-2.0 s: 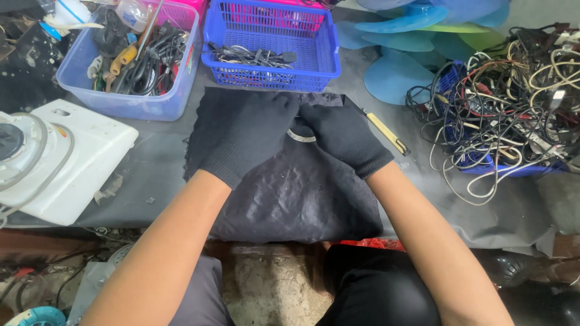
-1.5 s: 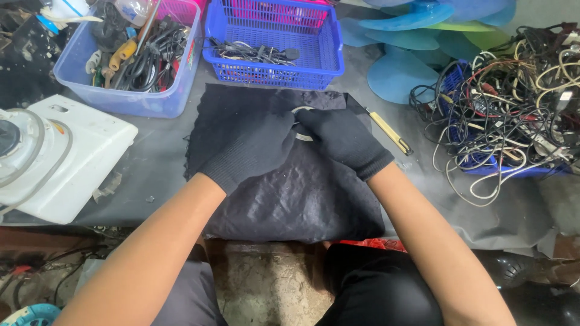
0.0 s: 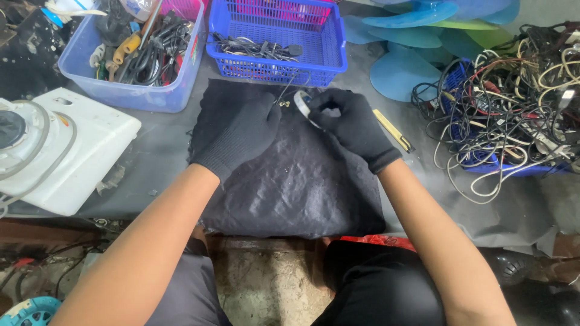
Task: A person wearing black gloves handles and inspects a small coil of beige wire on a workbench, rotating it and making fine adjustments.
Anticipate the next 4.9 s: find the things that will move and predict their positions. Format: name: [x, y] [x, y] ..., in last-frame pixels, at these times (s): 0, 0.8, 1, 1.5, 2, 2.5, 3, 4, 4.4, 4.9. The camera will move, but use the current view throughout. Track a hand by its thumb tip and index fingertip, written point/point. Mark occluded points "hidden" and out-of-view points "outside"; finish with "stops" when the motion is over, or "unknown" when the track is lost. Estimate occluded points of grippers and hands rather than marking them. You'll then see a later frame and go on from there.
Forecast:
thin roll of clear tape: [310, 110] [327, 102] [325, 97] [324, 92] [313, 110] [311, 114] [311, 117] [319, 140] [312, 137] [313, 137]
bundled black cable with beige plugs: [283, 98] [306, 99] [303, 95] [295, 93] [285, 91] [288, 93] [289, 92] [287, 94] [287, 94] [303, 97]
left hand: [280, 109]/[267, 122] [326, 127]/[299, 116] [328, 112]/[302, 111] [311, 111]/[298, 115] [292, 107]/[283, 109] [291, 110]/[285, 112] [296, 109]/[288, 112] [293, 121]/[286, 126] [296, 111]/[285, 116] [316, 108]/[293, 113]
right hand: [311, 116]/[310, 108] [325, 105]/[330, 89] [326, 87]/[332, 84] [322, 85]/[328, 83] [331, 112]/[318, 82] [310, 120]/[311, 117] [319, 105]/[314, 105] [305, 126]/[305, 113] [306, 110]/[305, 116] [327, 96]/[332, 61]

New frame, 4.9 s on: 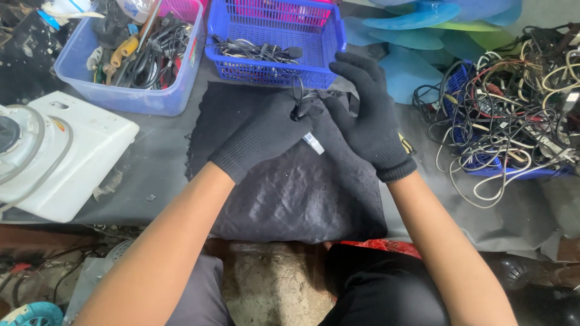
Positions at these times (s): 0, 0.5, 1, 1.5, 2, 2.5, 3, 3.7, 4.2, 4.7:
thin roll of clear tape: [313, 142] [315, 149] [309, 143] [305, 139] [298, 132] [300, 128] [299, 128] [287, 142] [289, 144] [287, 136]
bundled black cable with beige plugs: [303, 101] [323, 112] [307, 115] [303, 114] [306, 102] [305, 103] [302, 107] [301, 111] [295, 110] [289, 108]
left hand: [316, 112]/[292, 118] [307, 127]/[305, 127] [299, 121]/[297, 115] [292, 117]/[293, 105] [290, 117]/[292, 104] [294, 99]/[307, 86] [290, 91]/[296, 83] [290, 91]/[298, 80] [298, 90]/[302, 85] [282, 71]/[289, 87]
right hand: [327, 100]/[333, 65] [329, 91]/[323, 68] [314, 120]/[313, 108] [307, 112]/[303, 118] [312, 100]/[311, 101] [304, 106]/[301, 112] [306, 109]/[295, 113] [300, 117]/[300, 116] [298, 120]/[302, 119] [305, 122]/[306, 116]

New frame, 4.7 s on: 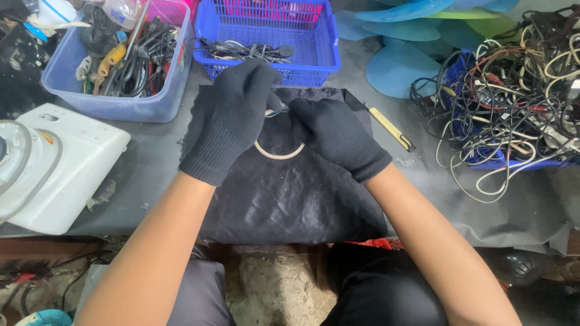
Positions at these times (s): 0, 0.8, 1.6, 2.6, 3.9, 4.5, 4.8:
thin roll of clear tape: [279, 139] [287, 142] [292, 144] [287, 124] [309, 90] [307, 88] [302, 86]
bundled black cable with beige plugs: [279, 110] [290, 103] hidden [307, 110] [311, 117] [296, 112] [288, 110]
left hand: [268, 73]/[278, 89] [294, 109]/[295, 94] [291, 118]/[288, 111] [288, 102]/[281, 93] [294, 118]/[293, 122] [292, 123]/[287, 128] [292, 117]/[288, 117]
right hand: [297, 122]/[298, 117] [300, 125]/[308, 119] [302, 125]/[310, 115] [276, 129]/[279, 118] [295, 96]/[298, 103] [288, 104]/[301, 111] [290, 100]/[303, 106]

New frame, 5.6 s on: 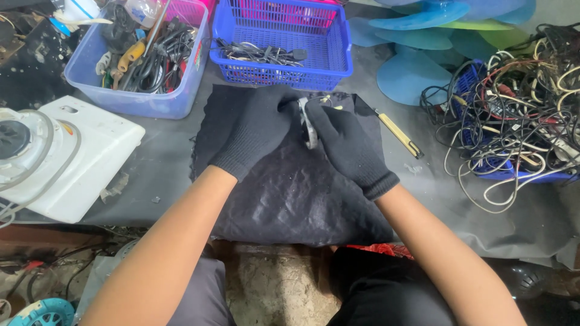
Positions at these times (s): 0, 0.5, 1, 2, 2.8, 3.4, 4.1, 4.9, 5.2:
thin roll of clear tape: [308, 124] [305, 108] [302, 117] [306, 110] [306, 106] [309, 107] [308, 110] [338, 94] [341, 92]
bundled black cable with beige plugs: [313, 101] [317, 103] [307, 98] [315, 103] [312, 98] [312, 98] [304, 90] [323, 120] [325, 119]
left hand: [303, 103]/[304, 103] [299, 105]/[299, 108] [291, 106]/[291, 106] [302, 102]/[296, 115] [297, 99]/[296, 106] [301, 103]/[303, 93] [292, 93]/[297, 87] [309, 112]/[308, 114] [301, 115]/[307, 117]
right hand: [309, 105]/[312, 136] [296, 113]/[293, 120] [297, 113]/[303, 129] [302, 109]/[301, 123] [304, 111]/[303, 120] [306, 111]/[305, 120] [299, 110]/[303, 119] [358, 97]/[353, 50] [337, 98]/[353, 54]

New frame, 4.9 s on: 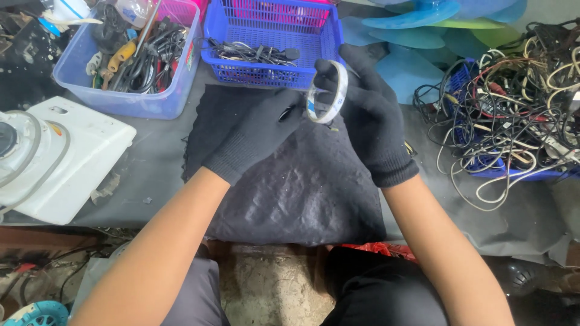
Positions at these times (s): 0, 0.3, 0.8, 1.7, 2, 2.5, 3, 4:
thin roll of clear tape: [326, 91] [329, 89] [322, 98] [296, 110] [292, 121] [288, 109] [302, 120] [303, 119]
bundled black cable with beige plugs: [313, 118] [315, 116] [315, 117] [306, 100] [303, 97] [302, 96] [312, 103] [301, 92]
left hand: [299, 110]/[298, 112] [290, 113]/[297, 114] [311, 117]/[305, 93] [288, 92]/[289, 90] [284, 88]/[285, 86] [288, 88]/[284, 85] [305, 102]/[302, 99] [293, 93]/[294, 81]
right hand: [346, 94]/[340, 46] [326, 95]/[341, 51] [314, 98]/[319, 63] [284, 115]/[292, 127] [290, 113]/[293, 125] [305, 100]/[324, 90] [313, 109]/[312, 100] [338, 88]/[351, 76]

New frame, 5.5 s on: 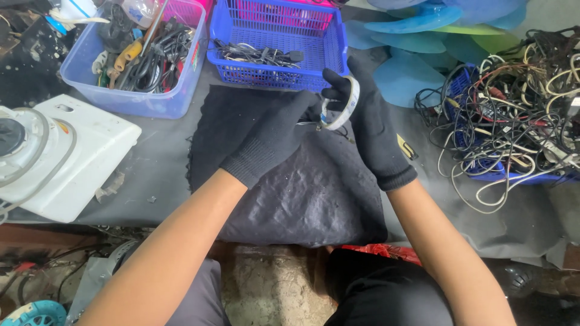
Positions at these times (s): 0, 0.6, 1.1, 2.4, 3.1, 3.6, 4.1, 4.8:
thin roll of clear tape: [339, 103] [332, 101] [312, 106] [309, 131] [300, 127] [313, 114] [329, 129] [327, 127]
bundled black cable with beige plugs: [321, 125] [317, 125] [317, 110] [326, 106] [308, 96] [320, 96] [339, 107] [341, 113]
yellow utility knife: [404, 145] [404, 145] [404, 145] [404, 145] [404, 145] [404, 145] [393, 125] [418, 97]
left hand: [317, 128]/[316, 115] [319, 115]/[310, 114] [306, 106]/[302, 107] [313, 111]/[311, 106] [300, 97]/[296, 93] [307, 101]/[309, 95] [321, 110]/[327, 104] [323, 112]/[327, 108]
right hand: [377, 92]/[350, 56] [313, 117]/[342, 70] [327, 94]/[319, 81] [319, 105]/[320, 109] [294, 123]/[298, 130] [317, 122]/[320, 122] [389, 134]/[392, 125] [392, 101]/[388, 100]

